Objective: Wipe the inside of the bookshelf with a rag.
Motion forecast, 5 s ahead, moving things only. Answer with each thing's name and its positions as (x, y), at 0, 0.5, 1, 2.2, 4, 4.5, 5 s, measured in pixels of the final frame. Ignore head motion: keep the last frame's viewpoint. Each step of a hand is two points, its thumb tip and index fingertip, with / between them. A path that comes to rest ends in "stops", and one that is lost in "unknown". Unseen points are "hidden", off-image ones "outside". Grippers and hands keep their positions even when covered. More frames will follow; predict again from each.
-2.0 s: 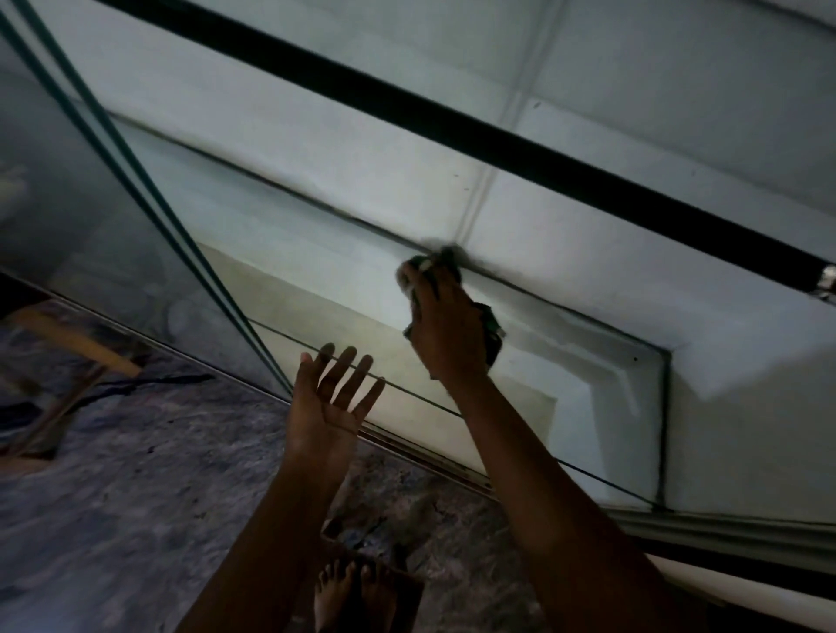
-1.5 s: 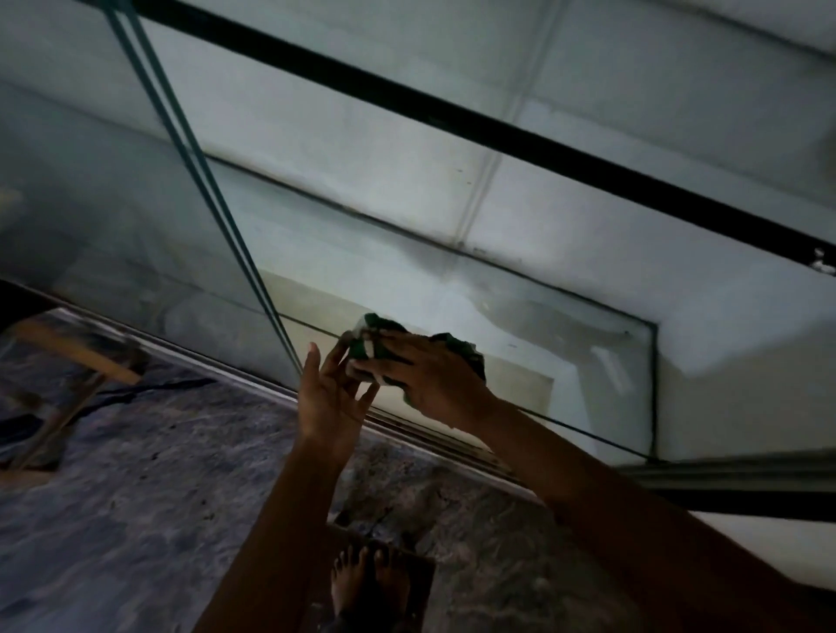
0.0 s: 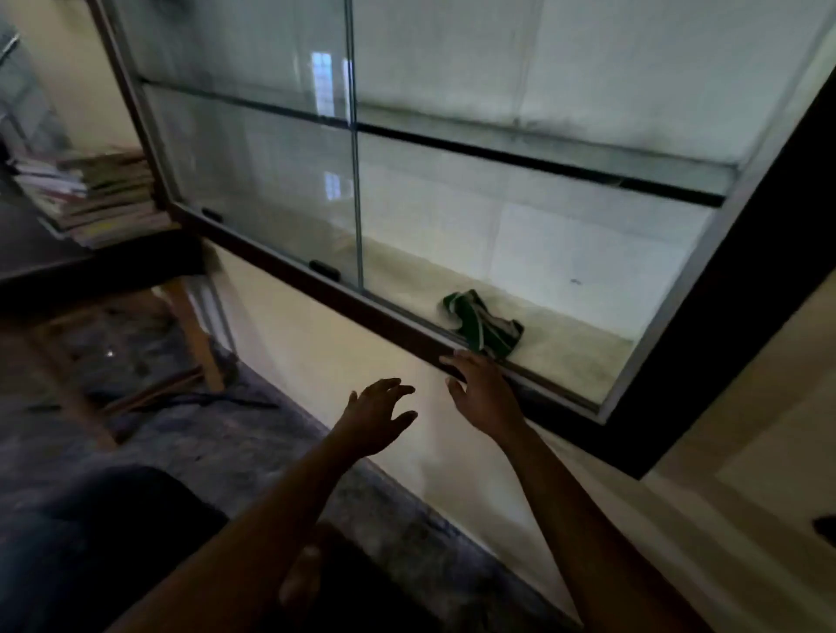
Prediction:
green and white striped rag: (482, 325) (482, 325) (482, 325) (482, 325) (393, 280) (454, 274) (455, 304)
worn brown wooden stool: (342, 590) (342, 590) outside outside stops
left hand: (422, 412)/(413, 383) outside outside (382, 413)/(366, 398) (360, 293)/(344, 295) (369, 293)/(348, 295) (379, 295)/(353, 295)
right hand: (448, 378)/(441, 356) (366, 610)/(374, 591) outside (460, 363)/(468, 343) (392, 283)/(372, 282) (451, 265)/(440, 252) (433, 312)/(424, 286)

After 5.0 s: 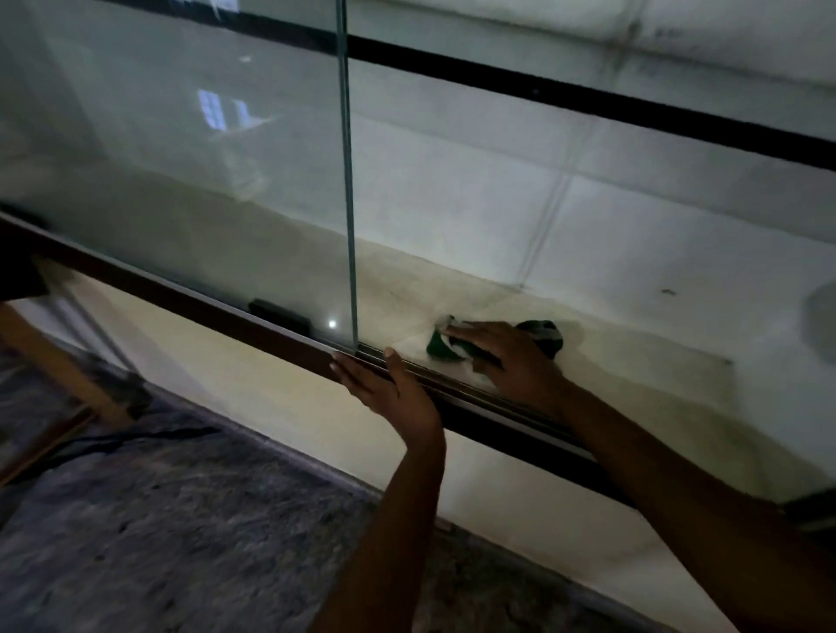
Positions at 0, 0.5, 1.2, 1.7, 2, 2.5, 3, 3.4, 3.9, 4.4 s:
green and white striped rag: (494, 341) (695, 400) (606, 349) (489, 351) (526, 378) (697, 450) (632, 432) (521, 445) outside outside
left hand: (385, 353)/(336, 354) (534, 378)/(530, 350) (496, 388)/(482, 371) (418, 391)/(413, 346) (421, 393)/(418, 350) (579, 471)/(574, 425) (563, 476)/(559, 410) (438, 525)/(408, 472) outside outside
right hand: (470, 364)/(448, 325) (665, 366)/(679, 357) (563, 332)/(578, 301) (472, 367)/(448, 339) (518, 394)/(485, 365) (686, 473)/(650, 427) (600, 445)/(569, 404) (523, 459)/(486, 419) outside outside

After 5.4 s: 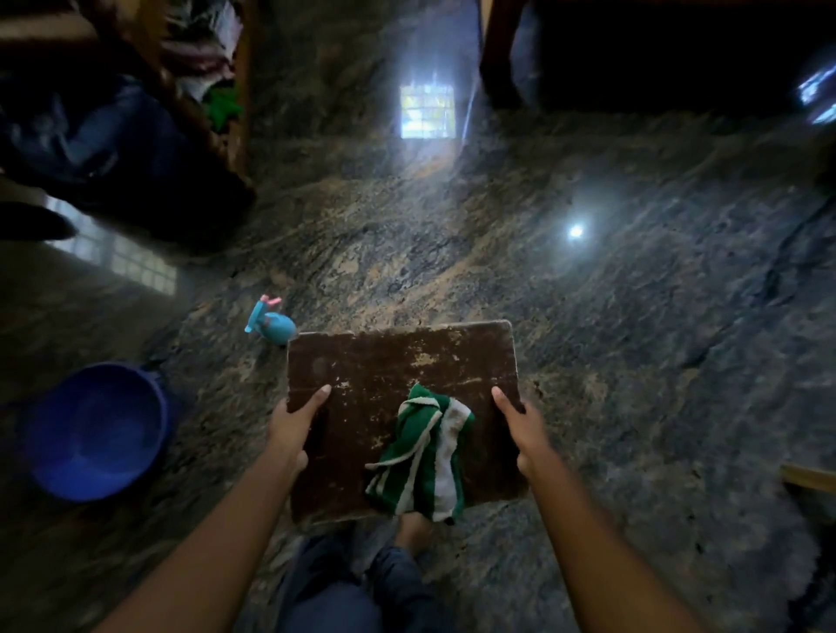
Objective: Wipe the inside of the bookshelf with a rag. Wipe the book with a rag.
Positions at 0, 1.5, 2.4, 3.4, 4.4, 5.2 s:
green and white striped rag: (423, 453) (423, 453) (563, 7) outside hidden hidden
worn brown wooden stool: (404, 420) outside outside hidden hidden hidden
left hand: (328, 385)/(318, 387) outside outside outside unknown
right hand: (488, 388)/(493, 401) (494, 15)/(493, 22) outside outside unknown

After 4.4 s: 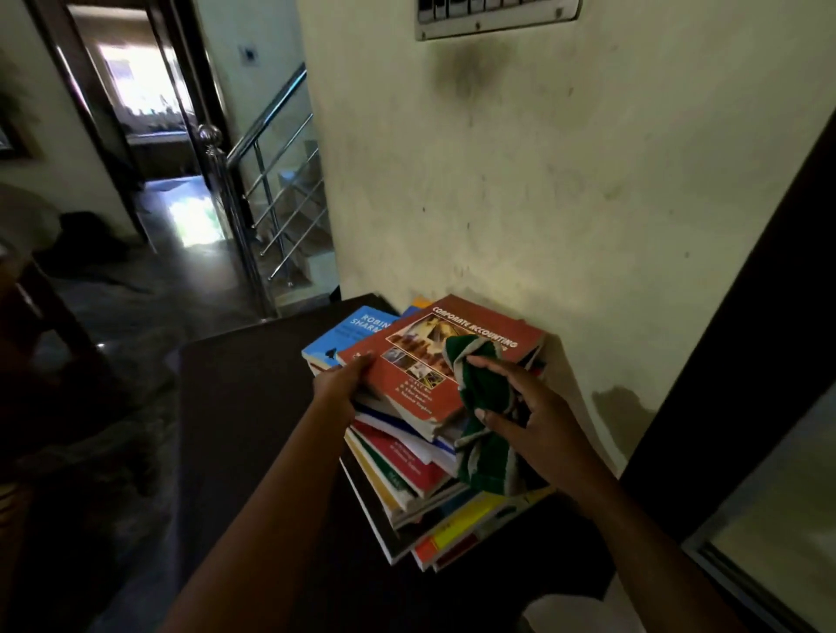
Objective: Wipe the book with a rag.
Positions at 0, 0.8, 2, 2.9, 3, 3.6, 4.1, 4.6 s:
green and white striped rag: (486, 411) (213, 455) (273, 467) (316, 504) (268, 528) (218, 536) (219, 515) (236, 467)
red Corporate Accounting book: (438, 355) (112, 523) (216, 484) (218, 486) (222, 483) (178, 469) (186, 444) (162, 473)
left hand: (376, 350)/(363, 369) (92, 499)/(120, 481) (131, 468)/(148, 475) (155, 515)/(161, 514) (155, 513)/(168, 512) (128, 465)/(138, 449) (114, 493)/(144, 482) (103, 492)/(114, 460)
right hand: (472, 410)/(468, 360) (153, 462)/(126, 408) (202, 451)/(228, 427) (231, 502)/(258, 474) (189, 529)/(211, 495) (142, 530)/(145, 480) (130, 505)/(137, 451) (179, 456)/(176, 412)

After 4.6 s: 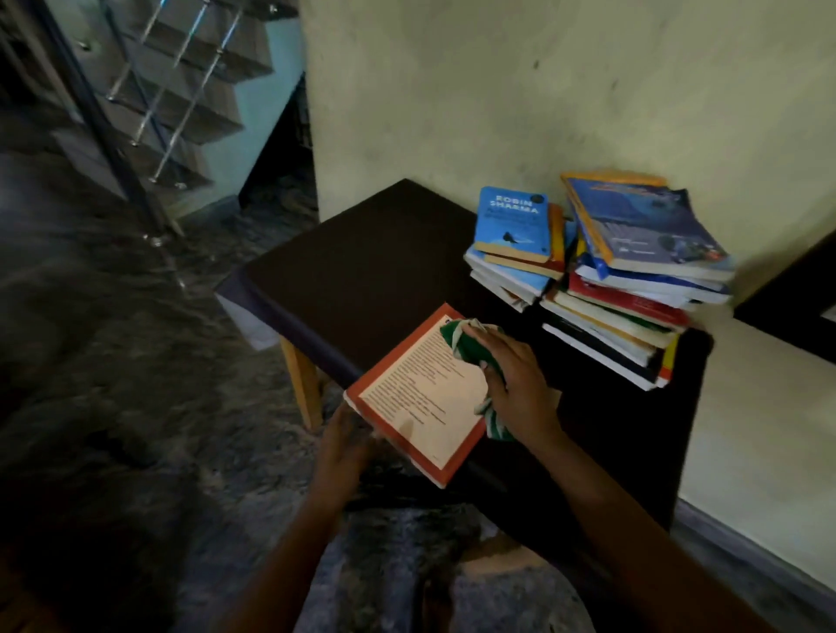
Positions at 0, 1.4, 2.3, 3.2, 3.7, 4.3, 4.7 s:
green and white striped rag: (486, 365) (494, 378) (444, 317) (437, 186) (408, 206) (434, 202) (437, 203)
red Corporate Accounting book: (428, 392) (434, 392) (339, 309) (367, 248) (376, 261) (425, 196) (413, 212)
left hand: (382, 430)/(370, 397) (388, 425)/(392, 418) (279, 318)/(291, 302) (336, 288)/(362, 265) (351, 232)/(338, 231) (401, 165)/(403, 168) (396, 180)/(399, 189)
right hand: (485, 363)/(469, 321) (474, 396)/(469, 359) (452, 314)/(436, 274) (448, 190)/(441, 161) (416, 213)/(417, 181) (442, 218)/(440, 180) (446, 219)/(445, 178)

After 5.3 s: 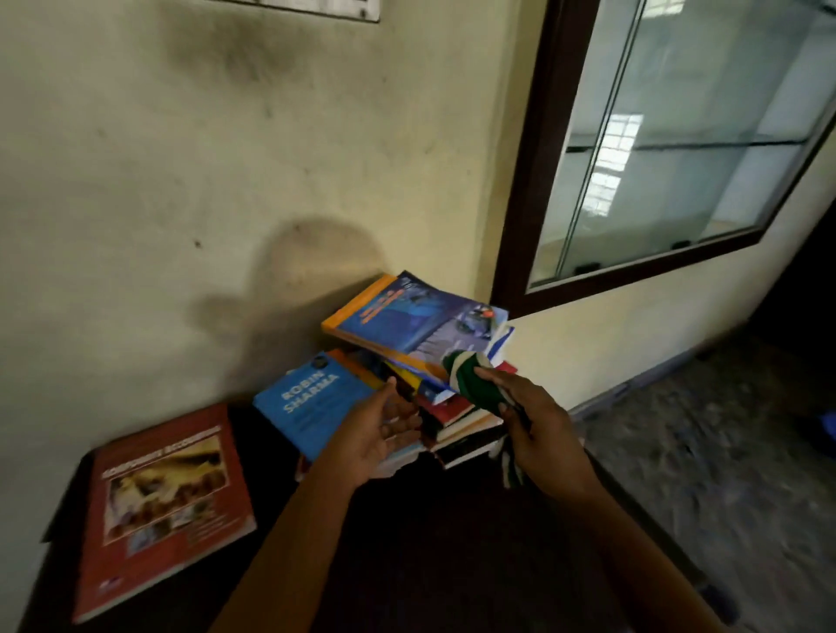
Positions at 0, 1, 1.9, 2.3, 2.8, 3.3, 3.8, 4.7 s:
green and white striped rag: (481, 395) (495, 412) (266, 561) outside outside outside outside outside
blue-purple book with orange stripe and back: (415, 324) (406, 471) outside outside outside outside outside outside
left hand: (399, 384)/(412, 396) (425, 552)/(380, 520) outside outside outside outside outside outside
right hand: (511, 406)/(484, 368) (504, 415)/(475, 388) (269, 562)/(242, 522) outside outside/(289, 613) outside outside outside/(302, 622)

